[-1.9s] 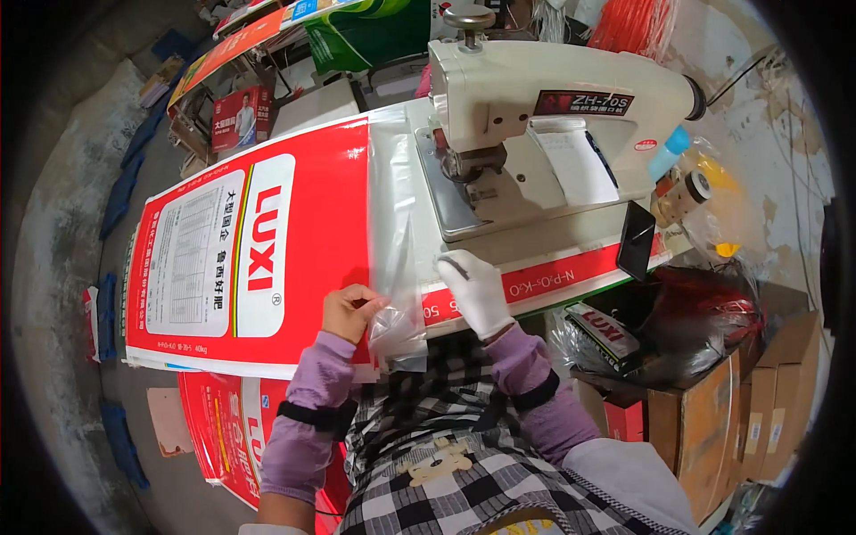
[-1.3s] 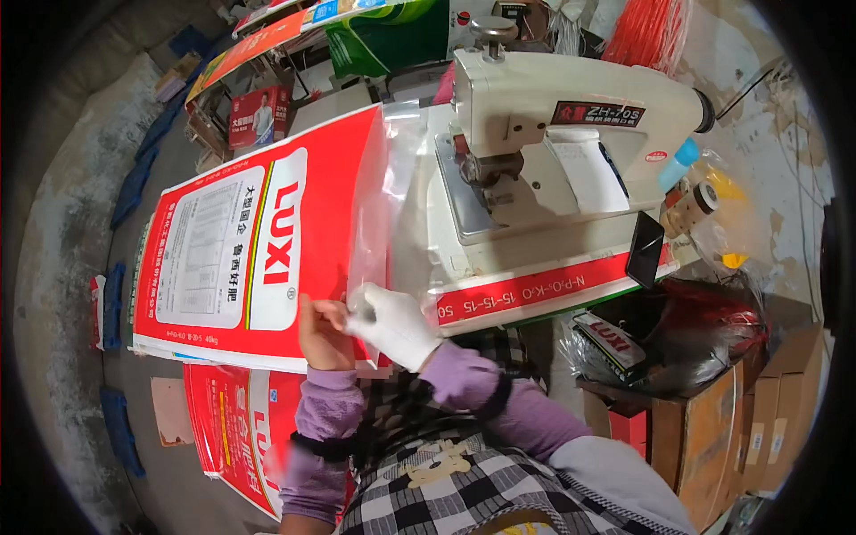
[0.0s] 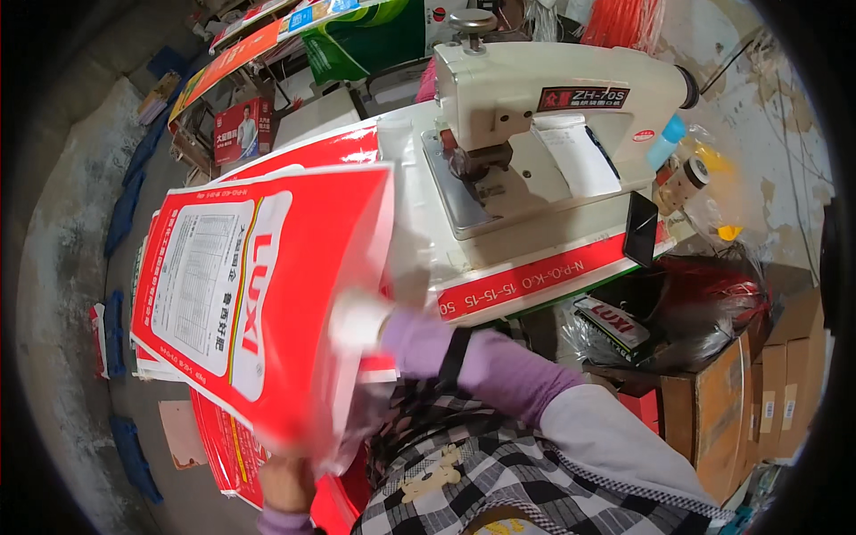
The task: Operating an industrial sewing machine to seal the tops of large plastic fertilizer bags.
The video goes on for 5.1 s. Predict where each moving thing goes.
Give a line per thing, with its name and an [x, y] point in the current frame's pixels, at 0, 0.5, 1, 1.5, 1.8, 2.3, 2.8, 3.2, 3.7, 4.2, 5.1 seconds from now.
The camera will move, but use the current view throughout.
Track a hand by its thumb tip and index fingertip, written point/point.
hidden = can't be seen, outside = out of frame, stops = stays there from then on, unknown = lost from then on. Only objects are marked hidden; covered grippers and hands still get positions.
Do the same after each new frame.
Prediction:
red and white LUXI fertilizer bag: [245, 288] [242, 296] [230, 300] [206, 303] [327, 281] [344, 287] [363, 294] [365, 284] [366, 247] [300, 234] [337, 244]
left hand: [307, 455]/[303, 450] [264, 474]/[259, 469] [273, 482]/[270, 469] [122, 207]/[119, 194] [382, 167]/[390, 154] [429, 171]/[440, 171] [424, 191]/[436, 186] [423, 185]/[443, 184] [440, 216]/[439, 212] [410, 346]/[409, 359] [461, 395]/[457, 389]
right hand: [353, 329]/[359, 325] [414, 244]/[420, 214] [407, 234]/[402, 227] [351, 377]/[332, 353] [518, 361]/[515, 346] [541, 376]/[537, 362] [525, 396]/[518, 387] [528, 394]/[523, 384] [519, 352]/[511, 333] [430, 269]/[423, 255] [464, 295]/[475, 266]

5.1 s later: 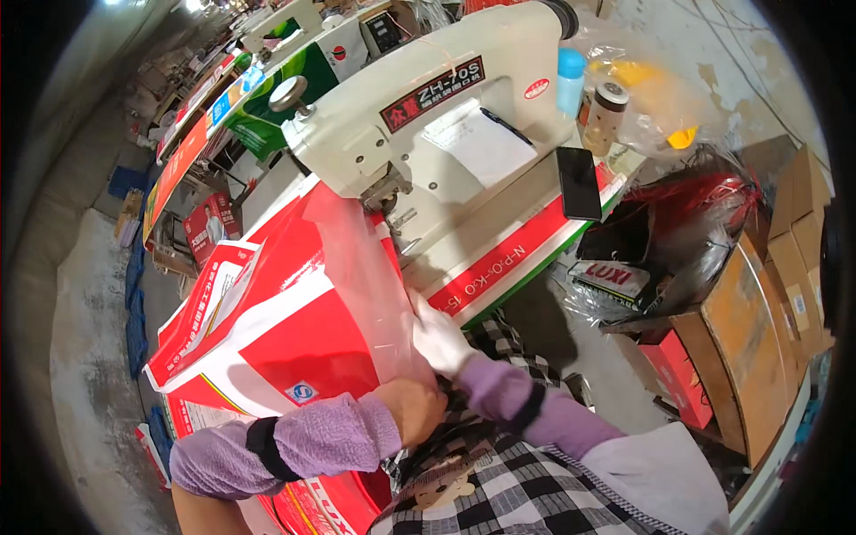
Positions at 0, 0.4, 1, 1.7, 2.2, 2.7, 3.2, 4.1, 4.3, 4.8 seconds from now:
red and white LUXI fertilizer bag: [281, 321] [282, 275] [280, 317] [296, 259] [217, 229] [220, 327] [253, 337] [285, 360] [274, 316] [241, 365]
left hand: [429, 415]/[426, 410] [377, 388]/[378, 384] [442, 407]/[423, 395] [253, 255]/[260, 195] [99, 260]/[99, 244] [157, 372]/[159, 364] [397, 278]/[396, 254] [312, 460]/[273, 416] [261, 426]/[252, 400] [248, 463]/[256, 453]
right hand: [409, 323]/[415, 292] [407, 293]/[403, 261] [405, 291]/[402, 258] [397, 265]/[388, 230] [352, 291]/[369, 282] [338, 350]/[343, 336] [405, 414]/[410, 406] [440, 355]/[447, 350] [412, 349]/[414, 337] [344, 423]/[348, 416]

